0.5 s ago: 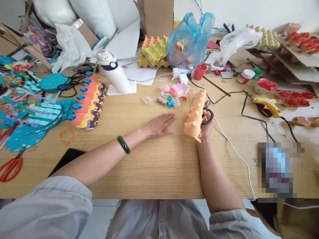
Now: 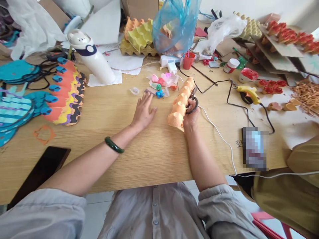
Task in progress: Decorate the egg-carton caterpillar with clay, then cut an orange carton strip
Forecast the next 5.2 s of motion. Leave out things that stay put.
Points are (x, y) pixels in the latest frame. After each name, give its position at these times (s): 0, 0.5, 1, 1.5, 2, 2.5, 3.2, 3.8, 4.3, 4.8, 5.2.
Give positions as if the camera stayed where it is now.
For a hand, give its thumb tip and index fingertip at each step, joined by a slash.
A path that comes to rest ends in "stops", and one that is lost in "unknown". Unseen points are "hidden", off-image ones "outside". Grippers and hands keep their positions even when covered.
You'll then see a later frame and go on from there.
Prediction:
orange egg-carton strip: (181, 104) (165, 107) (146, 105) (144, 118) (134, 104) (138, 101) (149, 116) (150, 114) (151, 113) (153, 116) (150, 111)
black-handled scissors: (192, 102) (175, 104) (161, 111) (157, 115) (159, 112) (160, 114) (162, 111) (164, 108) stops
left hand: (154, 108)/(152, 97) (159, 109)/(160, 105) (150, 117)/(143, 104) (143, 113)/(145, 107) (141, 113)/(131, 101) (140, 114)/(132, 98) (143, 115)/(143, 105) (141, 112)/(142, 110) (143, 113)/(146, 118) (140, 114)/(145, 123) (136, 108)/(137, 115)
right hand: (189, 97)/(187, 96) (168, 105)/(168, 101) (150, 113)/(155, 105) (148, 116)/(152, 107) (147, 117)/(154, 109) (150, 115)/(155, 110) (152, 114)/(156, 108) (153, 114)/(159, 106) (155, 114)/(160, 104) (157, 113)/(161, 109) (153, 115)/(160, 105)

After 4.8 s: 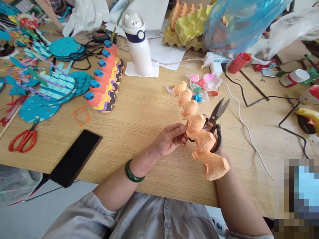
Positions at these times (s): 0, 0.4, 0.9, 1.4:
orange egg-carton strip: (196, 129) (192, 120) (212, 118) (214, 117)
black-handled scissors: (213, 121) (214, 122) (234, 120) (237, 119)
left hand: (188, 127)/(185, 134) (176, 114)/(174, 120) (184, 120)/(180, 126) (177, 108)/(179, 111)
right hand: (202, 126)/(203, 120) (196, 127)/(205, 117) (218, 119)/(226, 112) (220, 118)/(229, 111)

